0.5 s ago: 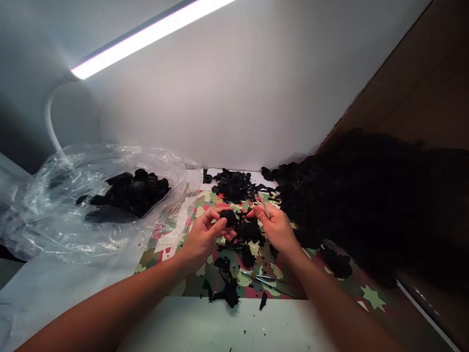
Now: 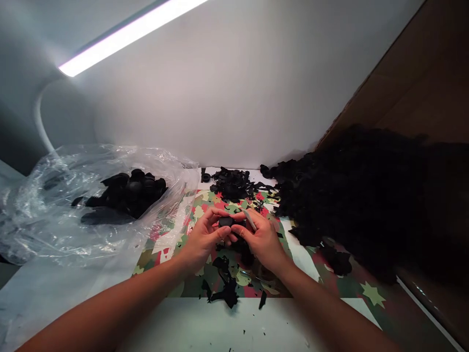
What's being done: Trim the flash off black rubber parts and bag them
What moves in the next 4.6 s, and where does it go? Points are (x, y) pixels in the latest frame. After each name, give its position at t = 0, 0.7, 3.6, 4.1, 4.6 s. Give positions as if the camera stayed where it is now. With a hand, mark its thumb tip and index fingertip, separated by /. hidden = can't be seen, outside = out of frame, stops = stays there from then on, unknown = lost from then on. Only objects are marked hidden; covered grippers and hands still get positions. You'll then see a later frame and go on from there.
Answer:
white flat trimming tool: (250, 220) (245, 213) (115, 235) (141, 202) (197, 184)
blue plastic basket: hidden hidden outside (19, 270) (131, 220)
batch of black rubber caps: hidden hidden outside (25, 271) (124, 224)
left hand: (232, 226)/(229, 216) (236, 234)/(234, 229) (230, 253)/(238, 235) unknown
right hand: (234, 224)/(231, 221) (239, 224)/(239, 230) (89, 255)/(116, 257) (117, 227)/(142, 235) (175, 201)/(203, 209)

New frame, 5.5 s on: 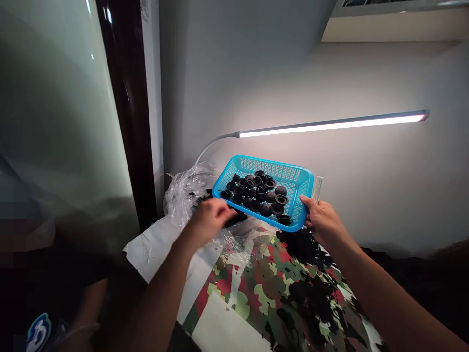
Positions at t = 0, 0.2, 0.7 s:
white flat trimming tool: (317, 192) (308, 187) (274, 178)
blue plastic basket: (263, 192) (257, 189) (236, 182)
batch of black rubber caps: (257, 194) (252, 192) (237, 183)
left hand: (234, 210)/(230, 218) (190, 202)/(180, 192) (198, 178)/(192, 157)
right hand: (295, 192)/(308, 206) (286, 189)/(298, 201) (264, 183)/(272, 196)

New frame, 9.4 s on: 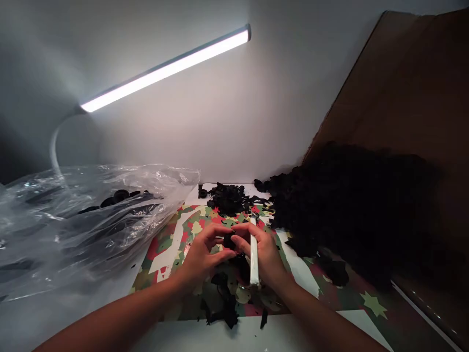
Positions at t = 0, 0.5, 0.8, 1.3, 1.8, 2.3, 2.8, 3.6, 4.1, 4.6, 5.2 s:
white flat trimming tool: (254, 252) (262, 253) (255, 258) (248, 259) (283, 253) (275, 255) (269, 267) (272, 260) (270, 264) (270, 247) (276, 257)
black rubber part: (229, 241) (226, 240) (227, 245) (225, 246) (222, 249) (222, 249) (222, 249) (224, 251) (223, 250) (225, 249) (222, 244)
left hand: (234, 250)/(232, 233) (227, 241)/(226, 234) (230, 246)/(228, 242) (234, 247)/(231, 252) (231, 248)/(225, 252) (229, 250)/(227, 247) (229, 252)/(225, 250) (231, 255)/(226, 254) (231, 254)/(226, 254) (230, 252)/(227, 248) (225, 242)/(224, 239)
right hand: (232, 234)/(229, 230) (232, 235)/(229, 232) (232, 240)/(227, 238) (239, 242)/(235, 247) (252, 222)/(236, 224) (235, 244)/(236, 243) (232, 251)/(231, 258) (236, 251)/(232, 255) (235, 250)/(234, 261) (242, 235)/(245, 244) (236, 242)/(237, 250)

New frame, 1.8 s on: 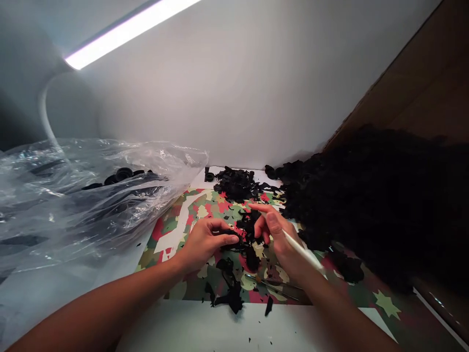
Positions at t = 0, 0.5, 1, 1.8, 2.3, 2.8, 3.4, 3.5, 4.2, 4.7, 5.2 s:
white flat trimming tool: (300, 249) (290, 252) (282, 262) (286, 256) (284, 260) (282, 240) (292, 254) (291, 257) (286, 266) (299, 254) (301, 250)
left hand: (240, 238)/(232, 241) (237, 239)/(235, 236) (237, 241)/(233, 239) (239, 245)/(233, 243) (239, 244)/(234, 243) (239, 242)/(235, 237) (234, 232)/(232, 228) (233, 233)/(232, 230) (235, 235)/(234, 231) (236, 235)/(231, 229) (235, 232)/(229, 227)
right hand: (266, 213)/(246, 213) (245, 235)/(246, 234) (241, 242)/(239, 248) (245, 241)/(241, 246) (244, 241)/(243, 252) (252, 225)/(254, 234) (246, 233)/(247, 242) (245, 236)/(245, 244) (244, 239)/(244, 249) (251, 230)/(250, 239) (249, 228)/(252, 238)

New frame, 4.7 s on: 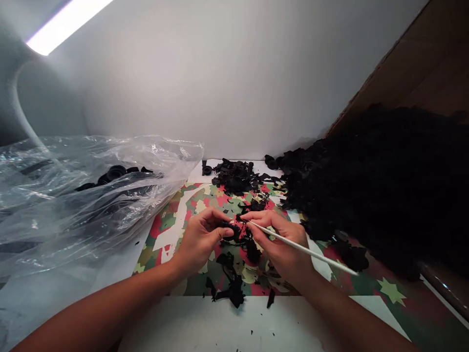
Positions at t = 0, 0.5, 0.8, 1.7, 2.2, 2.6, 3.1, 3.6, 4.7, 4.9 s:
white flat trimming tool: (302, 248) (304, 244) (287, 228) (288, 225) (290, 225) (305, 245) (293, 258) (301, 226) (269, 277) (282, 267)
left hand: (234, 230)/(229, 224) (233, 227)/(228, 223) (234, 228)/(228, 223) (237, 229)/(239, 218) (235, 229)/(234, 223) (237, 229)/(235, 228) (237, 231)/(235, 230) (239, 232)/(234, 232) (245, 244)/(242, 221) (243, 243)/(239, 219)
right hand: (250, 224)/(250, 235) (248, 223)/(252, 233) (244, 224)/(244, 232) (249, 220)/(255, 231) (251, 220)/(258, 232) (248, 228)/(251, 237) (246, 233)/(242, 241) (257, 210)/(257, 217) (238, 228)/(243, 245) (241, 225)/(244, 240)

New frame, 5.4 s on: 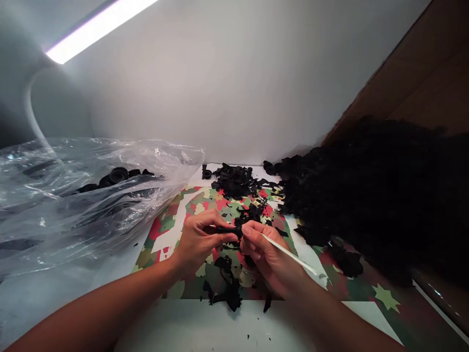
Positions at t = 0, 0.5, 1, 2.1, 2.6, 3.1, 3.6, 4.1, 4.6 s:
white flat trimming tool: (292, 255) (310, 248) (296, 256) (292, 256) (291, 265) (303, 245) (297, 254) (289, 260) (284, 261)
black rubber part: (232, 233) (229, 233) (229, 233) (228, 235) (230, 234) (229, 233) (230, 234) (228, 236) (223, 238)
left hand: (237, 237)/(232, 230) (236, 235)/(230, 233) (236, 236)/(231, 234) (237, 239)/(232, 237) (240, 238)/(233, 236) (238, 236)/(231, 234) (235, 234)/(229, 234) (238, 240)/(232, 239) (240, 243)/(229, 246)
right hand: (242, 226)/(249, 244) (259, 217)/(250, 215) (243, 238)/(247, 247) (241, 239)/(246, 251) (242, 235)/(240, 246) (250, 226)/(253, 236) (244, 234)/(247, 245) (239, 242)/(243, 253) (237, 241)/(239, 252)

